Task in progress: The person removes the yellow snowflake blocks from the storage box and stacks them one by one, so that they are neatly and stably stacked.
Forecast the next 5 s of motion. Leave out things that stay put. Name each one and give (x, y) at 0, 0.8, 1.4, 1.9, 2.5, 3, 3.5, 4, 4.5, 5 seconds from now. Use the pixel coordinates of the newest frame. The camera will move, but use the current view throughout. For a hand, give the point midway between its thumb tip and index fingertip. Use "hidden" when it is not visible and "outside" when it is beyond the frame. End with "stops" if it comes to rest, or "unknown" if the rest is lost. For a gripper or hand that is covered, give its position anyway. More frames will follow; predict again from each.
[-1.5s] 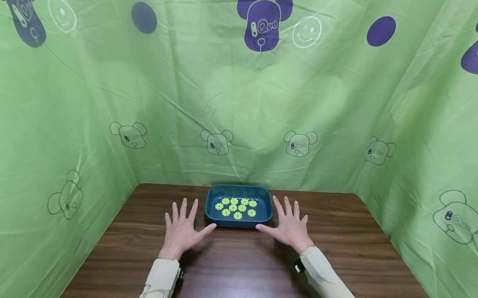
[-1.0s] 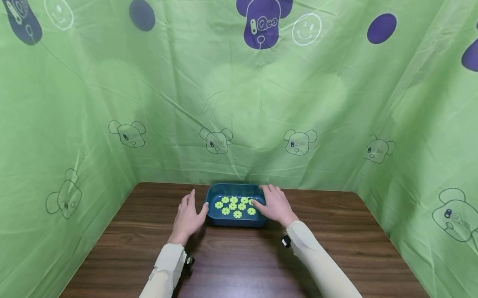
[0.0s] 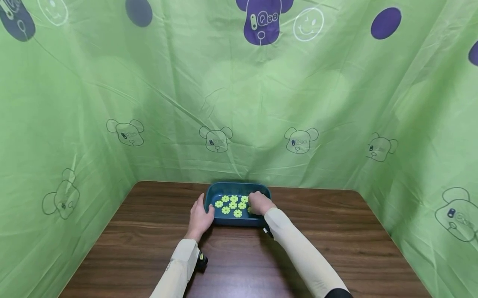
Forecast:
yellow snowflake block: (250, 210) (248, 212) (249, 213) (272, 188) (305, 202) (309, 215) stops
right hand: (252, 209) (250, 211) (251, 212) (271, 187) (306, 200) (315, 217) (312, 219) (313, 220) (312, 220) (310, 216)

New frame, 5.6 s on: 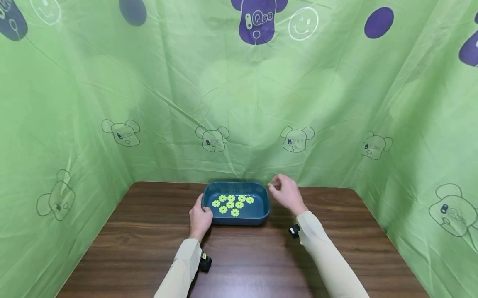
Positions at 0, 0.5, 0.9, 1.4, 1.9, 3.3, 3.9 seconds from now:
yellow snowflake block: (235, 213) (235, 213) (234, 213) (234, 212) (234, 212) (236, 204) (255, 193)
right hand: (270, 185) (240, 202) (233, 213) (232, 214) (233, 215) (231, 211) (253, 193)

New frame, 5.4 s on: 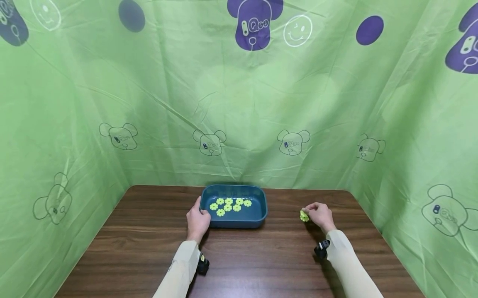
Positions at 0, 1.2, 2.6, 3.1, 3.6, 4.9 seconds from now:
yellow snowflake block: (303, 214) (303, 217) (294, 215) (289, 215) stops
right hand: (305, 212) (306, 217) (298, 216) (288, 205) (252, 190) (239, 210)

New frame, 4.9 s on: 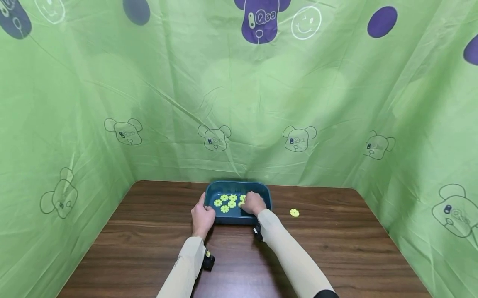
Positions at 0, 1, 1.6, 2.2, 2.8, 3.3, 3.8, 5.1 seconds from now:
yellow snowflake block: (241, 204) (243, 205) (266, 183) (290, 198) (294, 211) stops
right hand: (243, 207) (245, 204) (268, 183) (291, 197) (295, 211) (294, 212) (292, 214) (278, 192)

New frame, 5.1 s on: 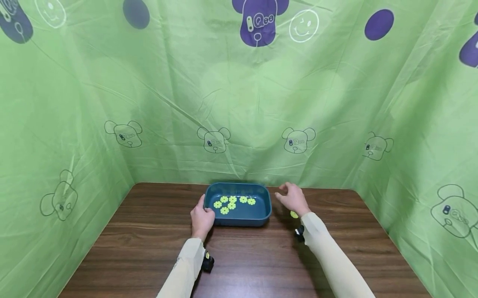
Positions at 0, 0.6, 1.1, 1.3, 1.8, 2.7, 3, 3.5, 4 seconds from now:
yellow snowflake block: (225, 210) (225, 210) (224, 209) (224, 209) (224, 210) (237, 198) (259, 189) (292, 202) (295, 211)
right hand: (277, 193) (228, 200) (222, 210) (222, 211) (222, 212) (236, 197) (259, 188) (291, 200) (296, 210)

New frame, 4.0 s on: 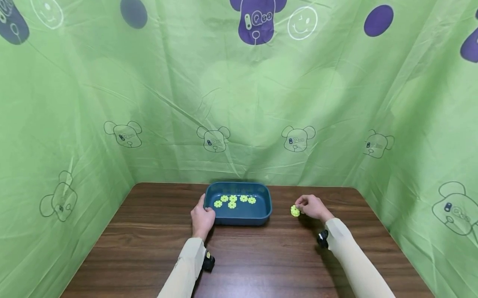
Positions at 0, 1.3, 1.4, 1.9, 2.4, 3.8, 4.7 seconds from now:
right hand: (297, 209) (297, 212) (297, 212) (296, 212) (295, 199) (232, 208) (234, 210)

